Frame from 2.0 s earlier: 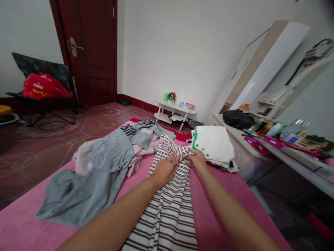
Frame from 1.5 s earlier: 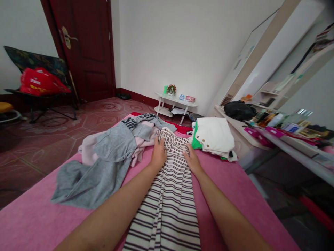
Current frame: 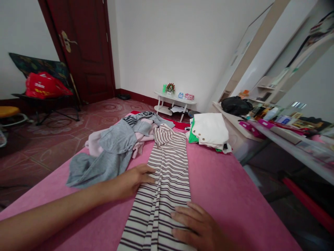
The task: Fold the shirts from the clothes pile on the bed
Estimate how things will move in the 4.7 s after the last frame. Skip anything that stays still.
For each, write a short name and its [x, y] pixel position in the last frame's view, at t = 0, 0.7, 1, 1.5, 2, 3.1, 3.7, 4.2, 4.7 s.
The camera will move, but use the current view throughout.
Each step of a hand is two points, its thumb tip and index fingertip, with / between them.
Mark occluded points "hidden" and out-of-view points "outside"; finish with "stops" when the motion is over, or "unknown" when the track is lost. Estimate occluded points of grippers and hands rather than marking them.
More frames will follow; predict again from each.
white shirt with dark stripes: [164, 185] [169, 177] [171, 173] [169, 176] [175, 159] [175, 162] [173, 169] [180, 168] [180, 164]

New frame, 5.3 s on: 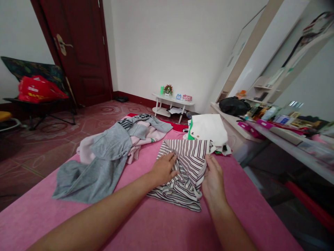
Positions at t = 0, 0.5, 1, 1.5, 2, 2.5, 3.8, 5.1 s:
white shirt with dark stripes: [182, 173] [173, 182] [178, 178] [198, 178] [206, 113] [206, 126] [212, 124] [212, 124]
gray long-sleeve shirt with black lettering: [108, 153] [108, 153] [108, 153] [108, 153] [108, 153] [108, 153] [112, 150] [163, 187]
left hand: [178, 171]/[179, 159] [165, 154]/[165, 150] [166, 169]/[155, 170] [186, 172]/[189, 175] [172, 162]/[173, 169] [173, 166]/[174, 170] [117, 133]/[108, 131] [163, 180]/[159, 167]
right hand: [205, 155]/[203, 154] [182, 165]/[179, 166] [188, 175]/[194, 179] [181, 174]/[187, 157] [211, 133]/[213, 118] [220, 126]/[221, 123] [177, 161]/[178, 155] [181, 164]/[181, 159]

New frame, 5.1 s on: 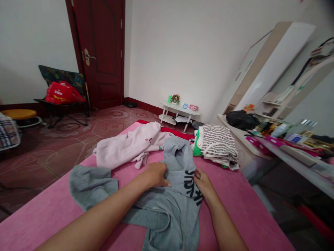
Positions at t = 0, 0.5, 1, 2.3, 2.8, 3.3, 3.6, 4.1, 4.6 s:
gray long-sleeve shirt with black lettering: [170, 195] [178, 178] [183, 185] [225, 201] [223, 190] [181, 161] [179, 164] [183, 168] [181, 171]
left hand: [170, 188]/[167, 175] [169, 138]/[172, 136] [158, 120]/[160, 115] [190, 178]/[187, 149] unknown
right hand: [188, 175]/[188, 169] [219, 156]/[221, 156] [218, 149]/[215, 141] unknown

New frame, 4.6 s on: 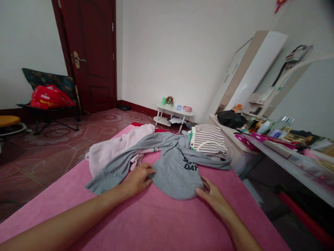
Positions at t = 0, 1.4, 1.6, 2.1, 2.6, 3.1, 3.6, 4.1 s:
gray long-sleeve shirt with black lettering: [175, 169] [206, 204] [206, 200] [202, 201] [172, 207] [173, 204] [168, 206] [171, 199]
left hand: [150, 180]/[157, 172] outside/[206, 238] outside/[202, 236] [146, 194]/[149, 204] [148, 220]/[157, 210] [157, 197]/[161, 193] [157, 161]/[162, 152] [163, 149]/[162, 147]
right hand: [198, 184]/[200, 173] [268, 199]/[249, 177] unknown

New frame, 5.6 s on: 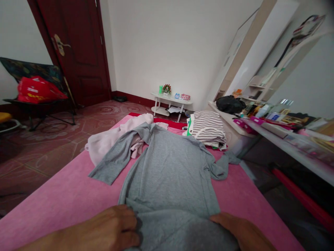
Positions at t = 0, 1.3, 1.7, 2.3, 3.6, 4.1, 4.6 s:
gray long-sleeve shirt with black lettering: hidden [173, 172] [168, 171] [163, 185] [170, 183] [162, 183] [171, 176]

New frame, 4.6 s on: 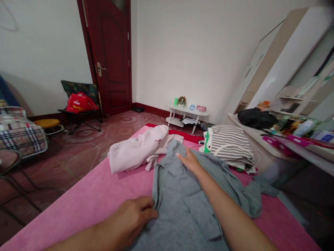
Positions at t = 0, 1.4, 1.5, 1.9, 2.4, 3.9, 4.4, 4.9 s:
gray long-sleeve shirt with black lettering: [188, 199] [199, 191] [198, 191] [196, 193] [193, 196] [173, 201] [180, 198] [187, 194]
pale pink sweatshirt: [140, 147] [143, 139] [142, 140] [143, 138] [140, 141] stops
left hand: [150, 221]/[160, 217] [159, 136]/[160, 129] [161, 143]/[162, 132] [152, 164]/[153, 161] [150, 205]/[145, 203] unknown
right hand: [177, 155]/[183, 147] [171, 156]/[179, 149] [171, 156]/[179, 149] [172, 157]/[178, 150] [168, 158]/[173, 154] outside unknown

